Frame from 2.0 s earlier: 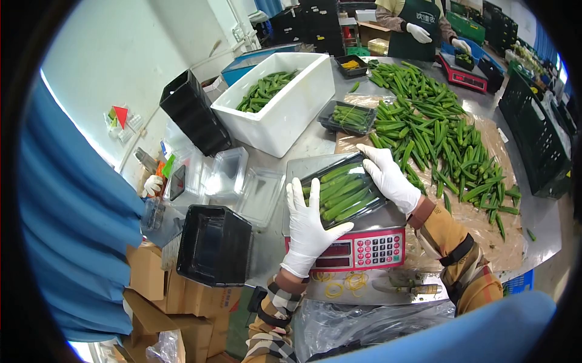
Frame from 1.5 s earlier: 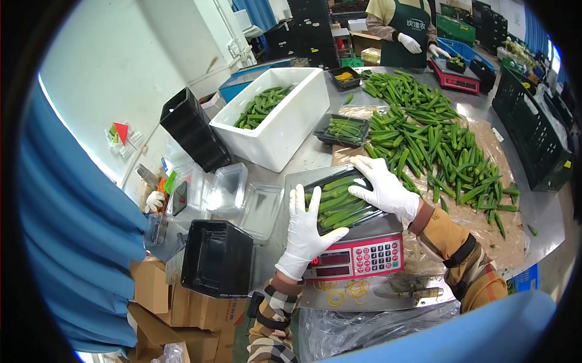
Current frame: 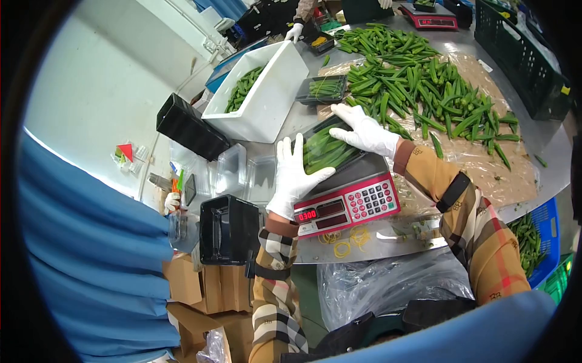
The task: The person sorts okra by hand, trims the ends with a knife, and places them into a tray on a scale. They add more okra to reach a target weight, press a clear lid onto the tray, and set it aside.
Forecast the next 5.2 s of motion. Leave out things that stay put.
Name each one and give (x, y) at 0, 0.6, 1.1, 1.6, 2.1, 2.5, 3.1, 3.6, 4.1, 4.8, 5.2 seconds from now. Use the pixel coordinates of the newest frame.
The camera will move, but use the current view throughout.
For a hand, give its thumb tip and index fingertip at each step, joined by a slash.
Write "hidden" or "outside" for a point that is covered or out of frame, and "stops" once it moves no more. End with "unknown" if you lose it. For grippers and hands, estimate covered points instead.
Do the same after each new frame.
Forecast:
black tray of okra with clear lid: (327, 148) (328, 152) (331, 154) (399, 166) (468, 183) (304, 246) (298, 235) (330, 225) (393, 229) (415, 259) (344, 148)
yellow rubber band: hidden hidden hidden hidden hidden hidden (357, 240) (382, 215) (401, 229) (440, 259) hidden
left hand: (330, 172)/(298, 136) (331, 170)/(302, 132) (314, 175)/(295, 158) (394, 210)/(374, 183) (425, 226)/(428, 211) (301, 278)/(301, 263) (307, 272)/(294, 256) (336, 268)/(324, 250) (367, 272)/(371, 242) (394, 271)/(393, 250) (339, 158)/(347, 150)
right hand: (335, 133)/(336, 106) (337, 132)/(338, 108) (382, 143)/(378, 137) (437, 153)/(431, 139) (484, 150)/(472, 149) (384, 241)/(378, 232) (371, 235)/(369, 231) (394, 213)/(388, 211) (413, 209)/(396, 214) (494, 283)/(472, 270) (479, 191)/(472, 188)

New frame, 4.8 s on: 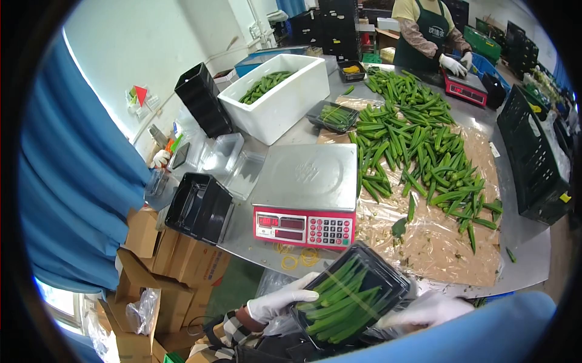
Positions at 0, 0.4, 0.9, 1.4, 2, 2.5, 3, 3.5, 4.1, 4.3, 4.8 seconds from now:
black tray of okra with clear lid: (350, 298) (331, 175) (343, 97) stops
open black plastic tray: (198, 207) (198, 207) (198, 207) (202, 207) (271, 159) (330, 185) (325, 185) stops
large bunch of okra pods: hidden hidden hidden hidden hidden (465, 191) (417, 248) (405, 251) (396, 247) (395, 254) (397, 246)
okra pod: hidden hidden hidden hidden hidden hidden hidden hidden hidden (460, 202) (456, 229)
left hand: (319, 296)/(329, 280) (310, 185)/(322, 181) (299, 139)/(288, 124) (192, 220)/(190, 220) (266, 196)/(266, 189) (340, 239)/(348, 222) (415, 255)/(416, 228) (411, 255)/(411, 238) (400, 250)/(401, 242) (397, 259)/(400, 250) (410, 241)/(412, 235)
right hand: (401, 344)/(385, 323) (428, 261)/(422, 256) (408, 268)/(402, 266) (385, 267)/(379, 266) (415, 257)/(409, 255) (463, 198)/(462, 193) (426, 269)/(422, 263) (410, 273)/(402, 272) (449, 228)/(443, 230) (470, 200)/(472, 189) (462, 222)/(456, 215)

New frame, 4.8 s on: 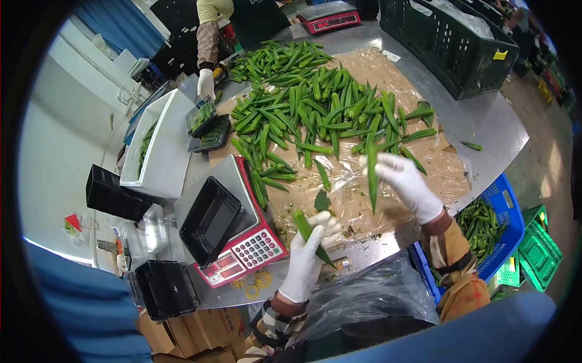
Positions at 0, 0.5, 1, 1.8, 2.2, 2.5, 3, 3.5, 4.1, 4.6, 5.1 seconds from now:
large bunch of okra pods: (311, 237) (304, 235) (298, 241) (305, 241) (312, 243) (312, 243) (316, 246) (318, 246) (325, 247) (332, 247) (327, 248)
okra pod: (372, 177) (314, 229) (318, 230) (440, 223) hidden hidden hidden hidden hidden hidden hidden
okra pod: (389, 113) (389, 113) (389, 113) (389, 113) (389, 112) (397, 117) (371, 175) (314, 237) (323, 239) hidden hidden
okra pod: (412, 160) (412, 160) (412, 160) (412, 160) (412, 160) (412, 160) (412, 160) (413, 159) (342, 226) (351, 234) hidden
left hand: (321, 226)/(324, 214) (309, 226)/(311, 217) (307, 231)/(307, 219) (319, 234)/(320, 220) (323, 237)/(325, 226) (323, 237)/(324, 227) (324, 238)/(326, 224) (322, 242)/(325, 230) (339, 245)/(335, 236) (344, 242)/(342, 234) (338, 244)/(339, 240)
right hand: (374, 166)/(364, 161) (335, 243)/(334, 230) (339, 242)/(332, 251) (438, 222)/(395, 252) (394, 130)/(402, 118) (415, 132)/(409, 134) (393, 195)/(379, 205) (423, 168)/(425, 161) (368, 229)/(360, 229) (378, 235)/(370, 229) (412, 140)/(416, 131)

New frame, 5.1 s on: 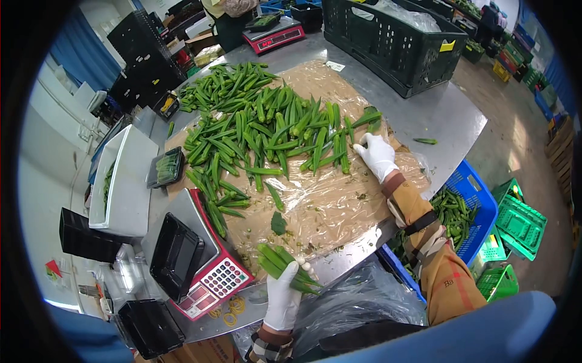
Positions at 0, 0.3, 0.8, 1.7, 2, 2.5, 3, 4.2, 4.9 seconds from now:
okra pod: (371, 130) (381, 157) (382, 173) hidden hidden hidden hidden hidden hidden
okra pod: (366, 120) (366, 120) (366, 120) (366, 120) (362, 121) (370, 164) hidden hidden hidden
right hand: (360, 148)/(364, 138) (388, 164)/(379, 159) (387, 192)/(377, 174) (337, 182)/(334, 184) (358, 126)/(363, 119) (379, 176)/(369, 175) (332, 164)/(336, 161) (344, 167)/(344, 163) (311, 198)/(316, 189)

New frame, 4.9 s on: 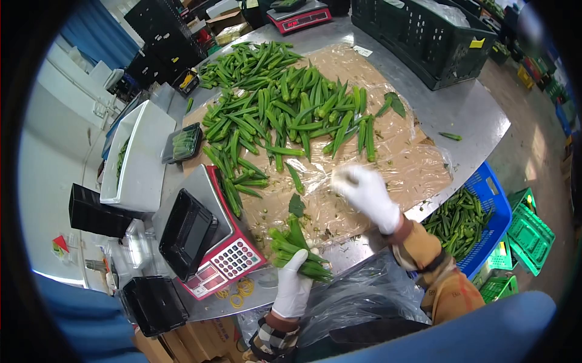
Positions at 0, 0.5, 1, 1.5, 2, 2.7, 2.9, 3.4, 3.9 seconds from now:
okra pod: (362, 134) (360, 137) (305, 256) hidden hidden hidden hidden hidden hidden
okra pod: (370, 139) (370, 139) (370, 139) (364, 136) (373, 166) (366, 171) (363, 180) (304, 231) (275, 249)
left hand: (301, 252)/(302, 244) (299, 253)/(299, 247) (307, 255)/(306, 238) (301, 257)/(302, 243) (302, 257)/(305, 244) (304, 256)/(306, 244) (305, 258)/(306, 245) (293, 253)/(309, 232) (283, 255)/(299, 234)
right hand: (334, 183)/(340, 174) (365, 160)/(358, 151) (335, 268)/(323, 256) (379, 136)/(371, 127) (381, 168)/(363, 161) (381, 184)/(377, 181) (383, 184)/(382, 193) (338, 244)/(331, 220) (332, 251)/(321, 241)

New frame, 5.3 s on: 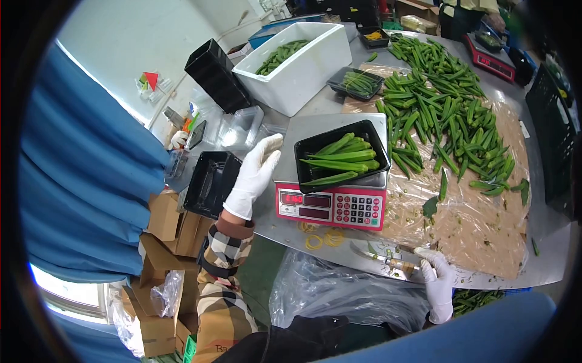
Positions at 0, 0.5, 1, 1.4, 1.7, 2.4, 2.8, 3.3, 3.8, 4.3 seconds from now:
small bunch of okra pods: hidden hidden (478, 186) (473, 209) (421, 239) (429, 237) (429, 252) (424, 233) (409, 238) (426, 250)
okra pod: hidden hidden hidden (489, 184) (495, 186) (480, 228) (447, 253) hidden hidden hidden
okra pod: hidden hidden hidden (498, 193) (498, 193) (498, 193) (501, 197) (423, 229) hidden hidden
okra pod: hidden hidden (449, 160) (449, 160) (449, 160) (449, 160) (449, 160) (449, 160) (453, 161) (429, 232)
left hand: (279, 155)/(280, 137) (316, 164)/(317, 144) (377, 235)/(383, 221) (416, 236)/(420, 221) (428, 233)/(433, 233) (441, 226)/(443, 221) (436, 244)/(439, 236) (427, 226)/(428, 219) (418, 234)/(418, 223) (426, 240)/(435, 233)
right hand: (423, 264)/(420, 253) (436, 248)/(434, 238) (487, 181)/(489, 179) (476, 228)/(471, 229) (473, 199)/(476, 191) (484, 217)/(479, 204) (495, 200)/(515, 190) (447, 232)/(446, 219) (465, 176)/(460, 177) (443, 224)/(436, 236)

